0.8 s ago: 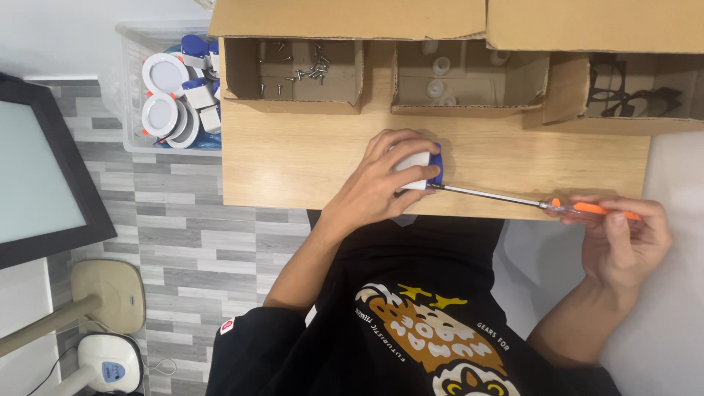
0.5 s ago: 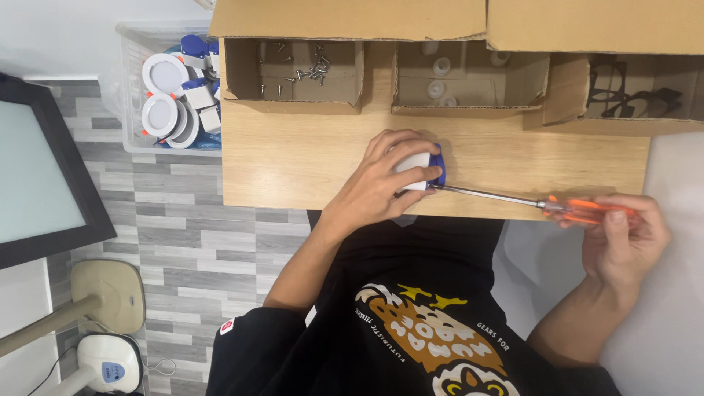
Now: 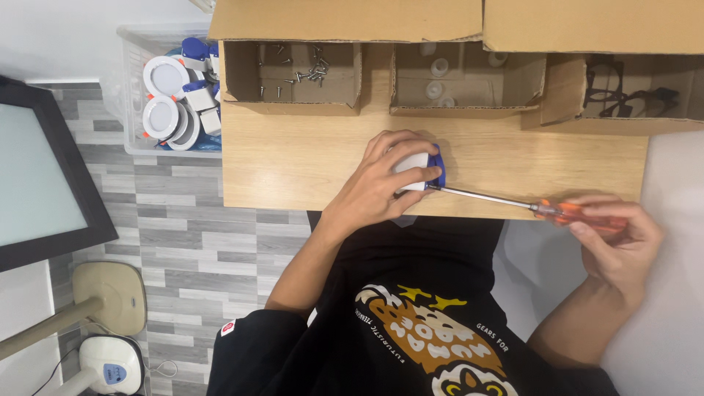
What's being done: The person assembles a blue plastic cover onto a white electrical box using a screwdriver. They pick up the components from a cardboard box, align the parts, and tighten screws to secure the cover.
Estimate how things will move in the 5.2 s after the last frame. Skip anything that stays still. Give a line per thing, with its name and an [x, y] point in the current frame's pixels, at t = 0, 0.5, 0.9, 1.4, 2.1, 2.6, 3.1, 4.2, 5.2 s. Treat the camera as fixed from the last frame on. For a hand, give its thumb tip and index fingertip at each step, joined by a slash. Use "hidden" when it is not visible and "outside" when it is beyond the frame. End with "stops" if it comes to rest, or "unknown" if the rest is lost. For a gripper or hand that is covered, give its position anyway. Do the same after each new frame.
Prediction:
orange-handled screwdriver: [538, 208] [533, 210] [540, 206] [541, 208] [540, 208] [537, 209] [538, 208] [546, 205] [579, 191]
small metal screw: [430, 186] [429, 186] [429, 187] [429, 186] [429, 187] [428, 186] [429, 188] [430, 185] [365, 122]
left hand: [432, 189]/[438, 174] [432, 188]/[437, 174] [434, 188]/[437, 174] [432, 187]/[437, 175] [431, 187]/[437, 175] [431, 186]/[435, 175] [424, 186]/[434, 177] [424, 185]/[434, 178] [359, 125]/[356, 130]
right hand: [573, 226]/[588, 211] [587, 203]/[574, 206] [573, 225]/[597, 212] [583, 221]/[598, 210] [577, 222]/[600, 213] [575, 212]/[585, 204] [590, 198]/[581, 196] [593, 218]/[609, 215] [628, 215]/[651, 221]

